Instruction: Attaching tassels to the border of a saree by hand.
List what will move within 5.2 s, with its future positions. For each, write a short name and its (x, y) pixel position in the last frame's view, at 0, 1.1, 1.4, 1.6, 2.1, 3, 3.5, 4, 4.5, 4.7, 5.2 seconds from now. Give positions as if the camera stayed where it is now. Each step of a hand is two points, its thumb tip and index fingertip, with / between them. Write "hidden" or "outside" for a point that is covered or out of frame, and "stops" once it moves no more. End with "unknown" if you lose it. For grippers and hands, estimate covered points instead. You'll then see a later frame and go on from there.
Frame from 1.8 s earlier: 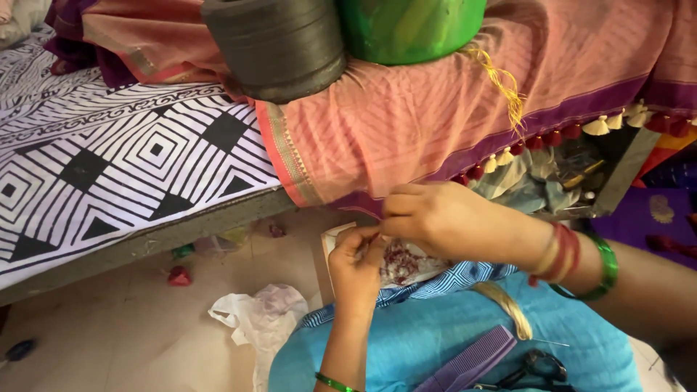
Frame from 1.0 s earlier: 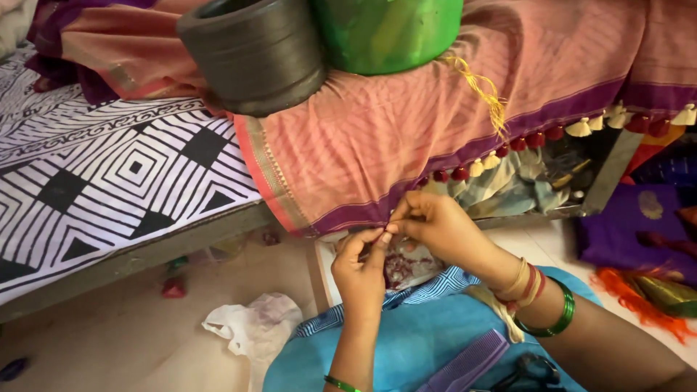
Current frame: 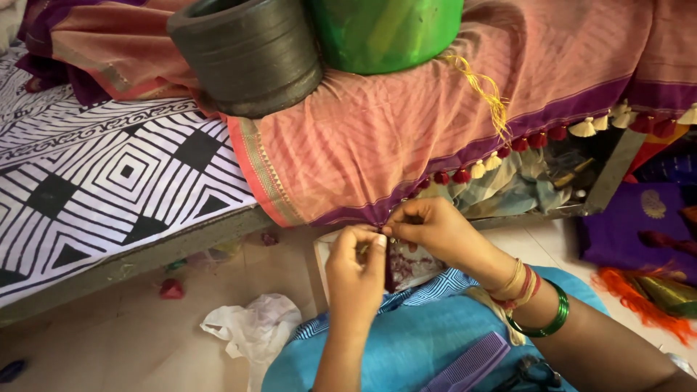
maroon thread tassel: (389, 267) (384, 266) (377, 242) (377, 245) (378, 250) (379, 252) (390, 262) (380, 241) (384, 261) (389, 268) (380, 247)
short gold tying thread: hidden (387, 230) (386, 235) (391, 228) hidden hidden (372, 235) hidden hidden hidden hidden
left hand: (380, 237)/(374, 238) (378, 245)/(376, 243) (385, 248)/(379, 243) (387, 248)/(379, 245) (389, 248)/(383, 245) (365, 245)/(364, 235) (358, 239)/(356, 231) (389, 251)/(386, 249) (388, 250)/(387, 248) (378, 244)/(378, 241) (385, 240)/(383, 239)
right hand: (390, 231)/(386, 232) (402, 221)/(398, 216) (403, 238)/(399, 230) (415, 221)/(410, 210) (396, 236)/(390, 232) (390, 240)/(390, 237) (390, 239)/(389, 235) (388, 237)/(389, 232) (400, 242)/(387, 231) (390, 247)/(376, 227) (399, 235)/(392, 226)

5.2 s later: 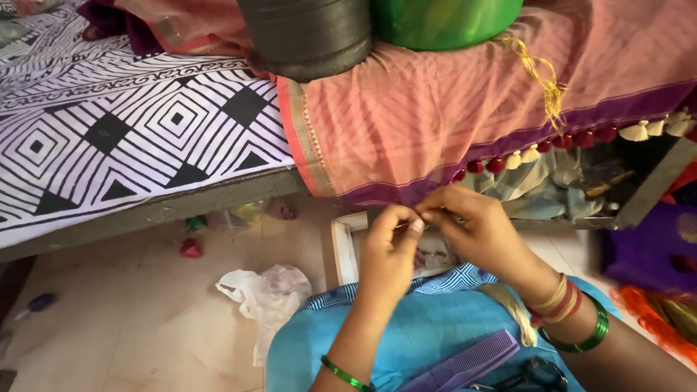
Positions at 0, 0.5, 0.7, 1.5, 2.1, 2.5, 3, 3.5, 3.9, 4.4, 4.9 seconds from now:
maroon thread tassel: (409, 226) (432, 259) (421, 232) (420, 245) (426, 255) (416, 242) (417, 236) (432, 248) (454, 251) (419, 242) (419, 242)
left hand: (416, 221)/(413, 220) (427, 233)/(424, 227) (432, 237)/(428, 228) (408, 212)/(403, 216) (423, 215)/(421, 209) (415, 215)/(413, 216) (419, 221)/(411, 219) (413, 213)/(409, 216) (367, 207)/(365, 211) (398, 218)/(392, 209) (411, 233)/(408, 232)
right hand: (431, 217)/(426, 207) (428, 196)/(435, 188) (430, 222)/(427, 221) (438, 217)/(429, 211) (440, 221)/(436, 212) (429, 215)/(425, 180) (428, 222)/(423, 209) (453, 213)/(453, 209) (463, 215)/(468, 214) (440, 231)/(439, 227) (436, 243)/(434, 238)

